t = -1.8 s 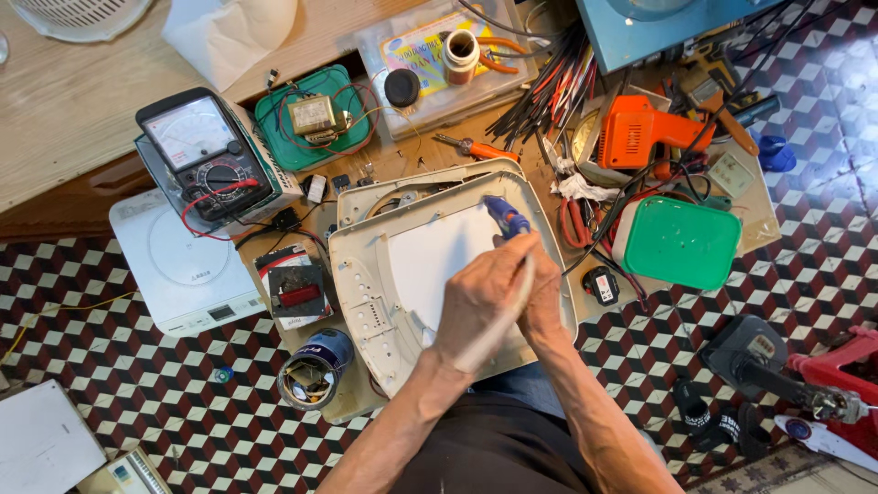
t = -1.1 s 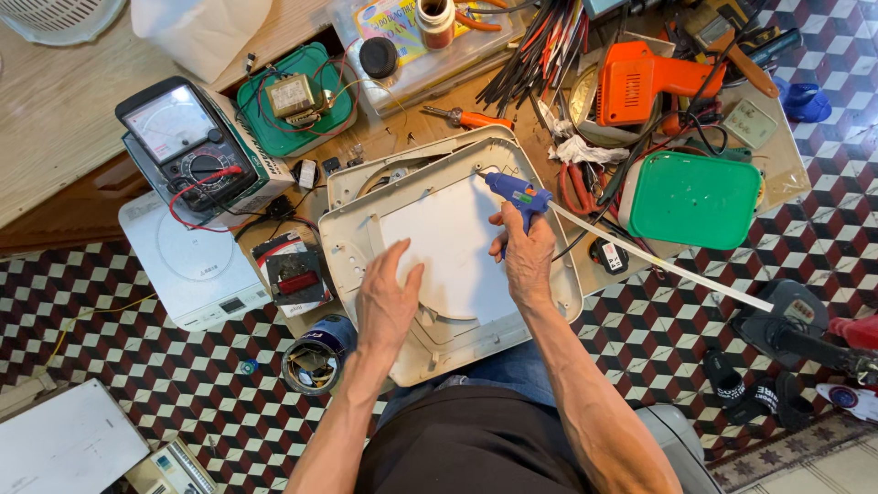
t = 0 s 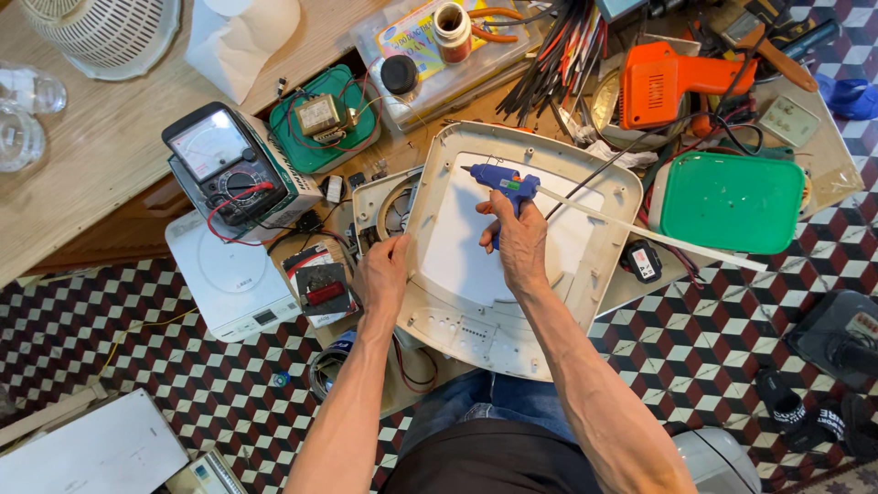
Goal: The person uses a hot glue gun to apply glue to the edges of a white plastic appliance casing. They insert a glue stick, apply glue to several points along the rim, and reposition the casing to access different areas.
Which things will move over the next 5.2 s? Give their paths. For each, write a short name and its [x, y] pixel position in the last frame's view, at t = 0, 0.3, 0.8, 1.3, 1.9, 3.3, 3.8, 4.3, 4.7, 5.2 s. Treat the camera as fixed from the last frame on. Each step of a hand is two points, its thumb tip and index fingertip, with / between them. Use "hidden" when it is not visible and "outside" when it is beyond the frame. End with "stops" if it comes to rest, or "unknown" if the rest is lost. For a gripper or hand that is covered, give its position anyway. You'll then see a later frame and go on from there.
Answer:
blue hot glue gun: [505, 182] [496, 176] [493, 171] [493, 169] [491, 170] stops
long translucent glue stick: [650, 236] [644, 210] [629, 176] [619, 172] [623, 169] [622, 166] [623, 173] [618, 168] stops
right hand: [499, 195]/[490, 199] [492, 187]/[484, 194] [486, 181]/[484, 197] [485, 179]/[485, 197] [483, 181]/[482, 200] stops

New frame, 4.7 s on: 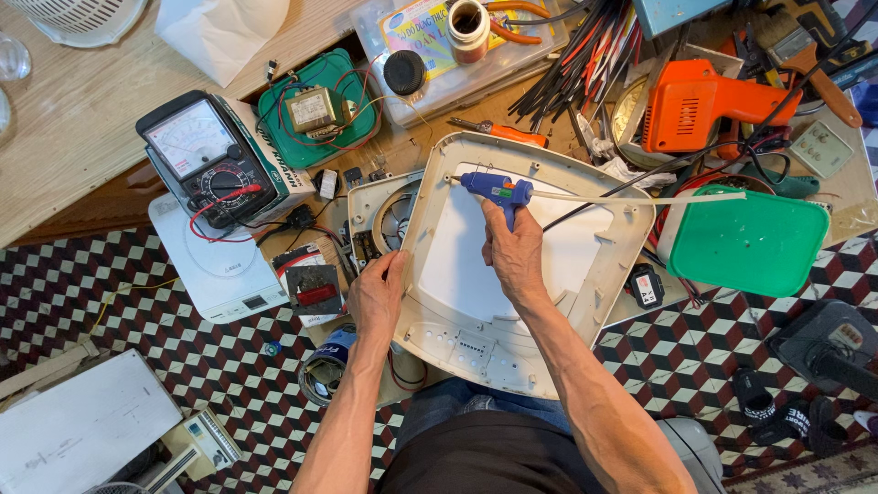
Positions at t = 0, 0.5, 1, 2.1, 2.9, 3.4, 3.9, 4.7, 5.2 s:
blue hot glue gun: [498, 189] [495, 192] [493, 193] [501, 192] [494, 195] [494, 195] [476, 198] [462, 141] [459, 140]
long translucent glue stick: [639, 200] [637, 200] [645, 200] [640, 207] [634, 206] [637, 202] [660, 166] [459, 63] [452, 62]
left hand: [402, 256]/[397, 255] [403, 255]/[396, 254] [403, 256]/[397, 254] [403, 257]/[397, 255] [404, 257]/[399, 257] [407, 258]/[402, 257] [411, 257]/[408, 254] [419, 257]/[421, 251] [422, 255]/[423, 248]
right hand: [488, 203]/[487, 220] [486, 206]/[488, 224] [484, 209]/[483, 219] [491, 206]/[487, 220] [486, 210]/[484, 221] [487, 211]/[484, 224] [469, 218]/[480, 206] [463, 164]/[492, 143] [460, 162]/[495, 147]

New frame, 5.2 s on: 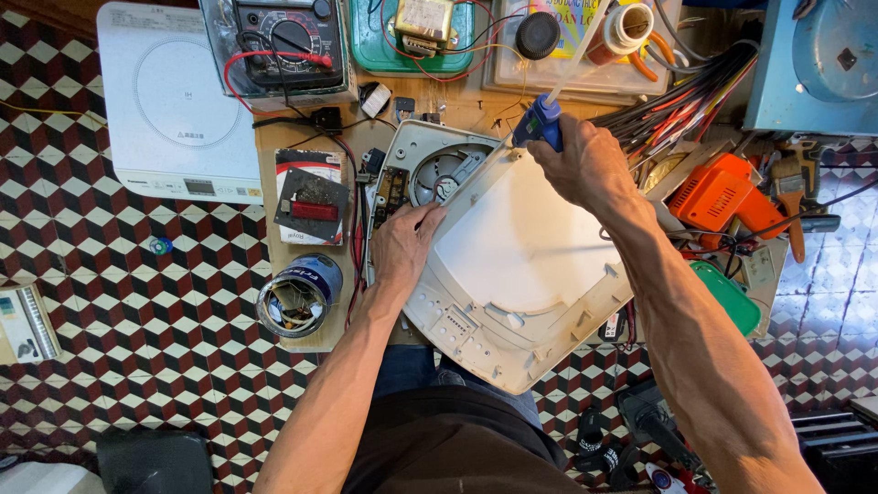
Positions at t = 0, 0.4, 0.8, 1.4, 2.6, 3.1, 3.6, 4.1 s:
blue hot glue gun: [539, 123] [539, 125] [540, 125] [541, 129] [550, 145] [549, 145] [550, 138] [536, 134]
left hand: [442, 213]/[437, 206] [444, 212]/[439, 205] [445, 212]/[439, 205] [444, 210]/[439, 204] [575, 116]/[567, 100] [569, 121]/[564, 111] [558, 109]/[546, 80] [426, 228]/[423, 209]
right hand: [533, 145]/[562, 149] [532, 149]/[565, 150] [532, 148]/[561, 148] [533, 152]/[559, 163] [531, 163]/[549, 154] [529, 158]/[555, 156] [531, 152]/[552, 147] [527, 156]/[542, 141]

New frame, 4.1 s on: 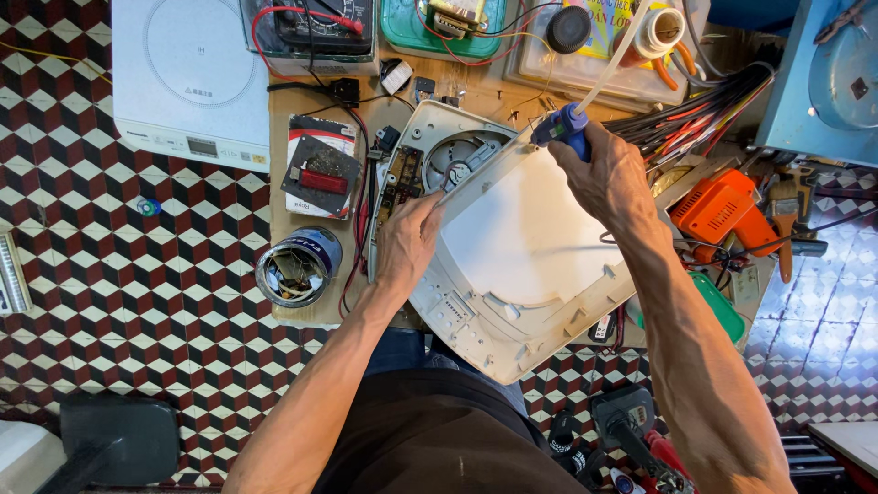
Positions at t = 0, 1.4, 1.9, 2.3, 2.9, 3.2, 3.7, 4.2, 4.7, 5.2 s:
blue hot glue gun: [564, 128] [564, 127] [566, 128] [602, 168] [654, 298] [682, 316] [711, 327] [687, 317] [689, 305] [689, 308]
long translucent glue stick: [620, 49] [622, 49] [639, 43] [832, 87] [754, 461] [818, 467] [869, 399] [837, 385] [835, 407] [864, 439]
white plastic appliance casing: [528, 244] [529, 244] [531, 241] [536, 258] [551, 264] stops
left hand: [440, 211]/[438, 192] [435, 213]/[439, 192] [436, 209]/[441, 189] [462, 224]/[464, 202] [621, 342]/[645, 289] [665, 369]/[672, 317] [707, 374]/[704, 323] [701, 362]/[701, 326] [701, 349]/[693, 317] [698, 354]/[689, 323]
right hand: [553, 148]/[567, 136] [554, 147]/[572, 142] [555, 150]/[570, 148] [587, 192]/[597, 179] [635, 317]/[633, 298] [687, 356]/[690, 298] [792, 375]/[780, 354] [781, 341]/[762, 345] [774, 359]/[768, 343] [781, 368]/[765, 359]

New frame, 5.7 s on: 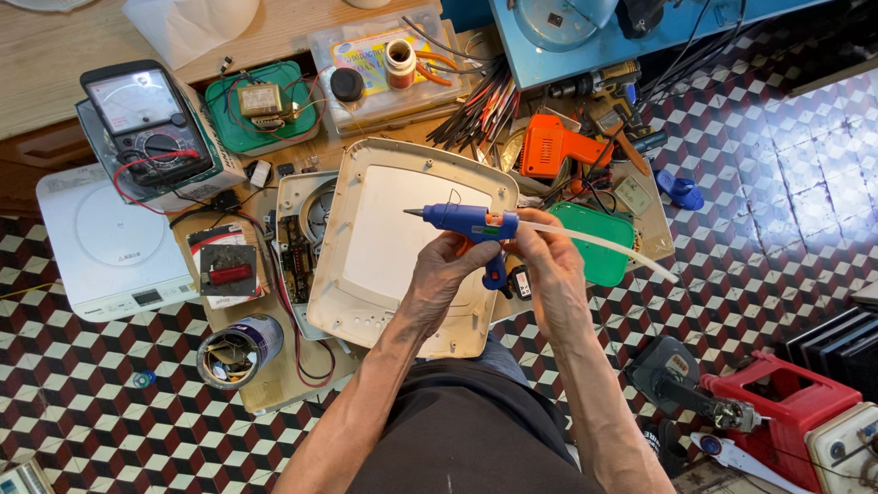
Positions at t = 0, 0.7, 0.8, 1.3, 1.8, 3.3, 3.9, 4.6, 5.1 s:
blue hot glue gun: [472, 225] [451, 199] [444, 189] [380, 169] [377, 165] [412, 170] stops
long translucent glue stick: [604, 243] [584, 249] [576, 213] [480, 102] [449, 75] [543, 148] stops
white plastic appliance casing: [410, 248] [410, 248] [410, 248] [420, 259] [416, 257] [431, 248] stops
left hand: [489, 249]/[490, 234] [424, 288]/[406, 262] [390, 293]/[371, 273] [361, 295]/[341, 279] [352, 297]/[343, 275] [387, 264]/[384, 272] stops
right hand: [527, 235]/[514, 218] [449, 210]/[444, 207] [438, 199]/[440, 202] [374, 176]/[393, 183] [368, 174]/[392, 175] [403, 179]/[422, 187] stops

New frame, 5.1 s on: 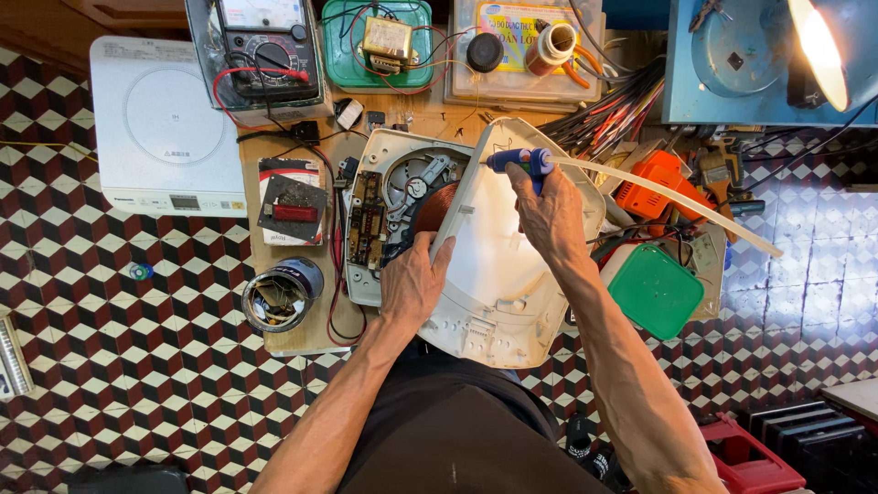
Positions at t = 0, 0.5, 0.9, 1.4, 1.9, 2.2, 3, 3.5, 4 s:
blue hot glue gun: [523, 162] [521, 156] [522, 156] [524, 154] [524, 152] [528, 150] [525, 147] stops
long translucent glue stick: [675, 196] [669, 190] [672, 187] [676, 180] [673, 182] [677, 181] [692, 152] [687, 143] [698, 141]
right hand: [512, 167]/[516, 183] [511, 162]/[515, 168] [512, 161]/[517, 172] [513, 158]/[520, 167] [513, 157]/[518, 171] [516, 155]/[521, 168] stops

